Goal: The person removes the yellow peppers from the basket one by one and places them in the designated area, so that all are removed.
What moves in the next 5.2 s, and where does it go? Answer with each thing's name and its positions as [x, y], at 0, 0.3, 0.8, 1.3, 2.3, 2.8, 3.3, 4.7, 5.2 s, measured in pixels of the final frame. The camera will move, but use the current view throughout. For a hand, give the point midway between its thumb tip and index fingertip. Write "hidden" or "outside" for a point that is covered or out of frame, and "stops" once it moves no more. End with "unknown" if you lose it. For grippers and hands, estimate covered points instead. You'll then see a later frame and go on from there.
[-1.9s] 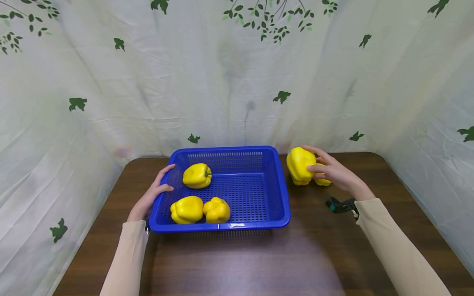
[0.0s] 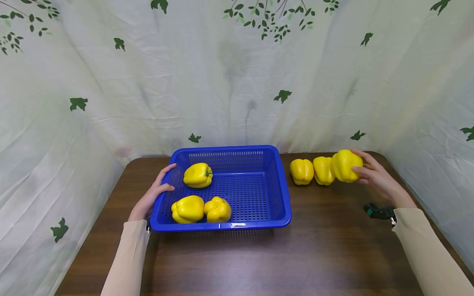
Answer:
right hand: [344, 158] [348, 159] [349, 161] [345, 163] [345, 164] [352, 157] [344, 156] [290, 162] [273, 163]

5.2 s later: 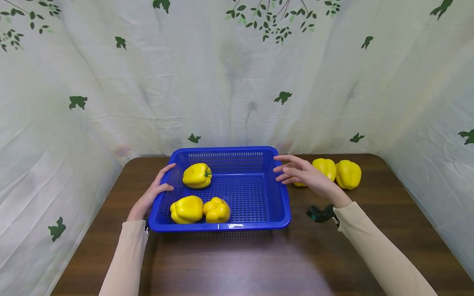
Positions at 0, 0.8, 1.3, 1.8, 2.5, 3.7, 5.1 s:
yellow bell pepper: [216, 210] [216, 210] [216, 210] [216, 210] [217, 211] [219, 200] [227, 180]
right hand: [273, 164] [243, 168] [228, 174] [218, 187] [207, 198] [211, 197] [223, 175]

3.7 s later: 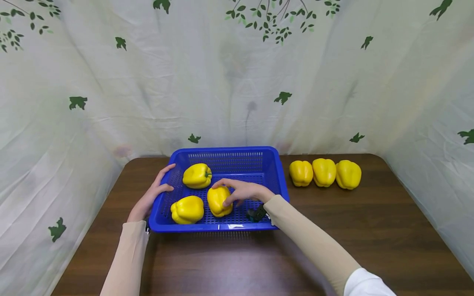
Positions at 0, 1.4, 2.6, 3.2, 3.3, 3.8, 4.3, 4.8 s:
yellow bell pepper: [219, 201] [228, 180] [262, 168] [279, 167] [282, 167] [291, 170] [298, 173] [303, 179]
right hand: [211, 197] [223, 175] [259, 162] [278, 160] [280, 160] [290, 163] [298, 167] [303, 175]

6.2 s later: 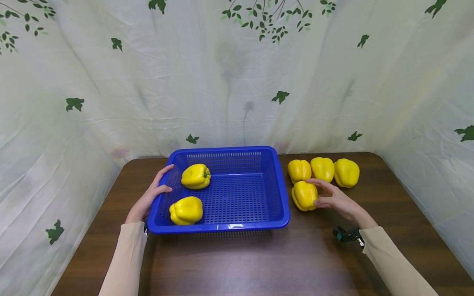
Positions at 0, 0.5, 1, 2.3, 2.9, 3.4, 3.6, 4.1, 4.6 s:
right hand: [303, 191] [304, 191] [308, 184] [281, 172] [256, 171] [232, 175] [225, 177] [210, 181] [199, 189]

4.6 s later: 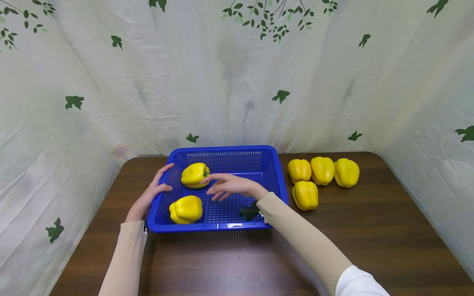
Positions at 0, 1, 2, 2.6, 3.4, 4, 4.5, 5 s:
yellow bell pepper: [186, 210] [184, 210] [185, 209] [189, 207] [209, 189] [226, 180] [235, 176] [244, 171]
right hand: [199, 188] [187, 199] [184, 198] [184, 200] [203, 180] [221, 171] [233, 167] [242, 163]

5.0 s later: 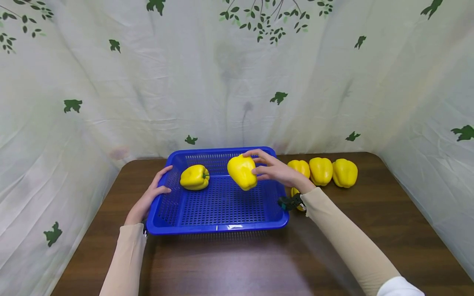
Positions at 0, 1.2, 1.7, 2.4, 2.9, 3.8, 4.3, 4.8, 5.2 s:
yellow bell pepper: [242, 172] [270, 167] [280, 168] [297, 171] [313, 174] [329, 186] [330, 194] [331, 198] [332, 200]
right hand: [241, 164] [268, 158] [280, 158] [298, 162] [312, 166] [330, 178] [330, 186] [330, 189] [331, 191]

